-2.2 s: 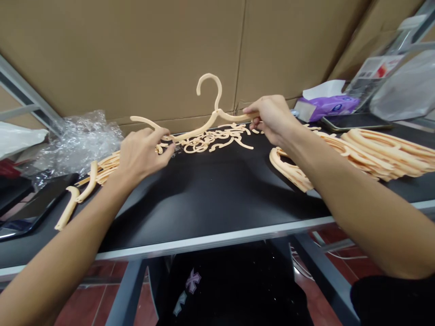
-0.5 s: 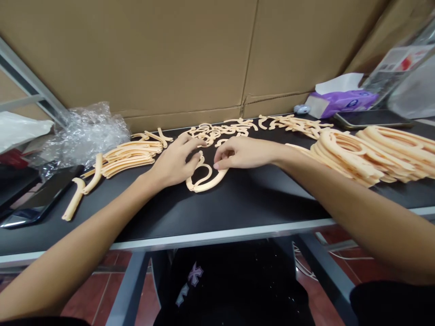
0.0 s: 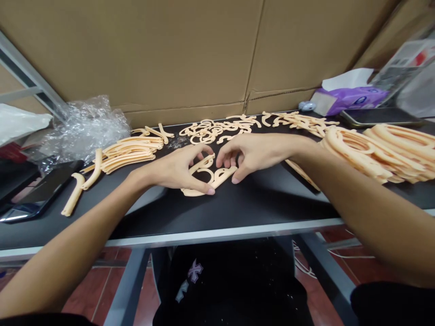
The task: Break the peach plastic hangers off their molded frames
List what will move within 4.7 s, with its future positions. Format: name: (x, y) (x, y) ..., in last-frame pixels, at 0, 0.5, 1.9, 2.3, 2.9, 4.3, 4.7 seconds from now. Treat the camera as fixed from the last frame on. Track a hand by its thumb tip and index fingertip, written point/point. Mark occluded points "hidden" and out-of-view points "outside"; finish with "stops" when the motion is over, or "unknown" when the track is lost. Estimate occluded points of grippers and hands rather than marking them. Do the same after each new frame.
peach folding plastic hanger: (207, 177) (214, 169) (308, 154) (307, 155) (306, 156) hidden (307, 156)
left hand: (215, 193)/(213, 160) (203, 178)/(211, 164) (180, 138)/(182, 134) (163, 130)/(167, 125) (166, 131)/(167, 127) (144, 160)/(148, 154) (154, 158)/(156, 159)
right hand: (234, 183)/(220, 172) (224, 184)/(217, 169) (306, 167)/(333, 165) unknown

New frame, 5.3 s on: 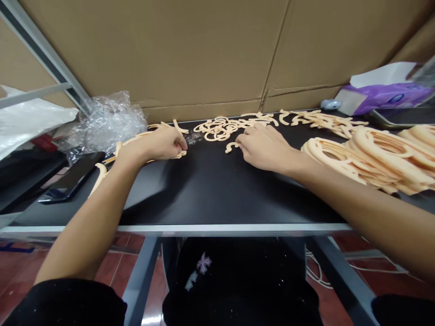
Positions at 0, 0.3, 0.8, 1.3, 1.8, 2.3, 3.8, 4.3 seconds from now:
peach curved hanger arm: (165, 155) (187, 154) (210, 154) (221, 154) (236, 159) (233, 159) (234, 140) (236, 140)
small peach hooked clip piece: (236, 145) (234, 147) (233, 148) (231, 145) (238, 130) (222, 138) (202, 126) (203, 131)
left hand: (180, 152)/(185, 154) (200, 153)/(205, 155) (198, 159)/(212, 154) (205, 152)/(212, 153) (218, 152)/(220, 148) (210, 140)/(212, 141) (203, 141)/(210, 135) (203, 130)/(202, 132)
right hand: (245, 143)/(241, 146) (242, 144)/(239, 149) (244, 143)/(238, 144) (241, 145)/(241, 149) (241, 132)/(238, 138) (229, 134)/(232, 145) (242, 140)/(237, 147) (240, 143)/(238, 147)

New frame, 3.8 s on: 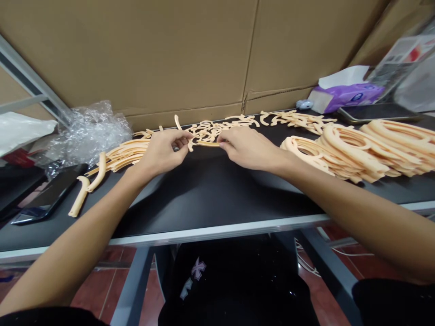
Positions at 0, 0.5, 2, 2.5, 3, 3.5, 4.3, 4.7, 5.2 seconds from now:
peach curved hanger arm: (216, 145) (218, 145) (209, 145) (206, 141) (198, 140) (193, 151) stops
small peach hooked clip piece: (184, 134) (185, 138) (192, 159) stops
left hand: (186, 147)/(194, 141) (186, 137)/(186, 139) (194, 151)/(193, 151) (189, 141)/(187, 142) (178, 138)/(181, 138) (178, 150)/(180, 152) (192, 157)/(193, 161) (193, 159)/(193, 163) (167, 146)/(169, 147)
right hand: (224, 144)/(221, 151) (223, 147)/(222, 151) (222, 144)/(219, 150) (222, 138)/(214, 137) (220, 143)/(222, 150) (214, 154)/(212, 160) (258, 131)/(255, 132) (259, 147)/(253, 151) (251, 144)/(245, 144)

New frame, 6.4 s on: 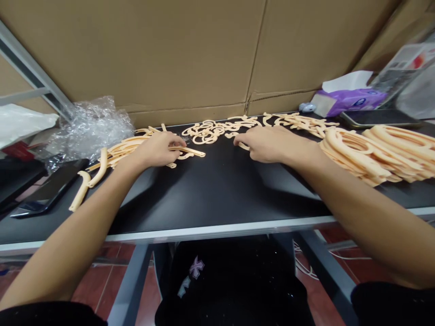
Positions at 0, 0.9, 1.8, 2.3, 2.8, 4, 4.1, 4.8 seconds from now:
peach curved hanger arm: (185, 149) (190, 151) (191, 151) (195, 152) (195, 152) (219, 117) (216, 123) (219, 121)
small peach hooked clip piece: (244, 146) hidden hidden hidden (256, 149) hidden hidden hidden
peach hanger hook: hidden hidden (217, 132) (196, 121) (177, 112) (187, 112) (192, 118) (185, 139)
left hand: (177, 152)/(184, 149) (185, 152)/(193, 154) (191, 153)/(198, 152) (203, 139)/(201, 150) (198, 123)/(195, 134) (207, 133)/(203, 138) (211, 137)/(204, 142) (203, 153)/(197, 150)
right hand: (252, 147)/(234, 146) (217, 132)/(218, 133) (220, 132)/(216, 135) (209, 126)/(202, 124) (200, 138)/(197, 136) (199, 115)/(209, 129) (201, 126)/(206, 137) (210, 132)/(209, 136)

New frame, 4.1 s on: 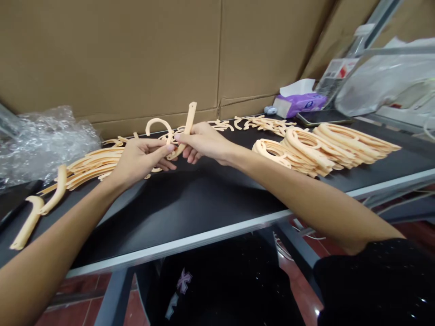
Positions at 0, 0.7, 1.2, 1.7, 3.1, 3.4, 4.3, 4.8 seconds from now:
peach curved hanger arm: (187, 131) (190, 129) (185, 134) (186, 133) (184, 136) (179, 140) (162, 158) (134, 141)
peach hanger hook: (161, 128) (157, 149) (157, 154) (158, 151) (174, 142) (171, 132) (171, 149) (141, 116)
left hand: (182, 145)/(178, 150) (178, 162)/(172, 159) (177, 163)/(172, 160) (177, 160)/(173, 158) (188, 158)/(187, 152) (188, 155)/(191, 149) (188, 163)/(175, 166) (160, 141)/(151, 146)
right hand: (173, 134)/(179, 146) (184, 140)/(182, 144) (180, 140)/(177, 146) (181, 141)/(175, 145) (177, 143)/(180, 147) (176, 144)/(180, 148) (218, 149)/(217, 146) (168, 173)/(161, 169)

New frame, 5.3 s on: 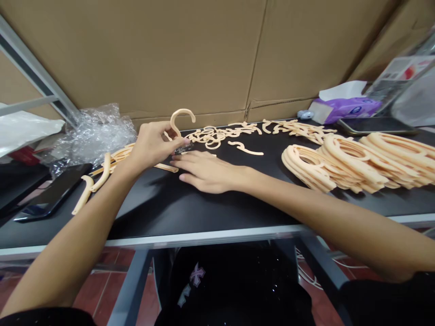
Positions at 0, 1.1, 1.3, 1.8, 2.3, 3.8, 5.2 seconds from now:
peach hanger hook: (180, 119) (181, 122) (176, 121) (189, 126) (195, 143) (196, 151) (199, 141)
peach curved hanger arm: (163, 167) (208, 136) (216, 132) (234, 117) (237, 111) (227, 130) (232, 121)
left hand: (189, 141)/(179, 143) (201, 150)/(192, 148) (202, 154)/(197, 152) (201, 149)/(188, 162) (199, 148)/(201, 145) (200, 153)/(202, 157) (201, 148)/(202, 150)
right hand: (181, 174)/(172, 168) (219, 122)/(219, 127) (211, 121)/(219, 130) (211, 132)/(214, 135) (207, 128)/(218, 129) (209, 140)/(209, 144) (208, 136)/(211, 138)

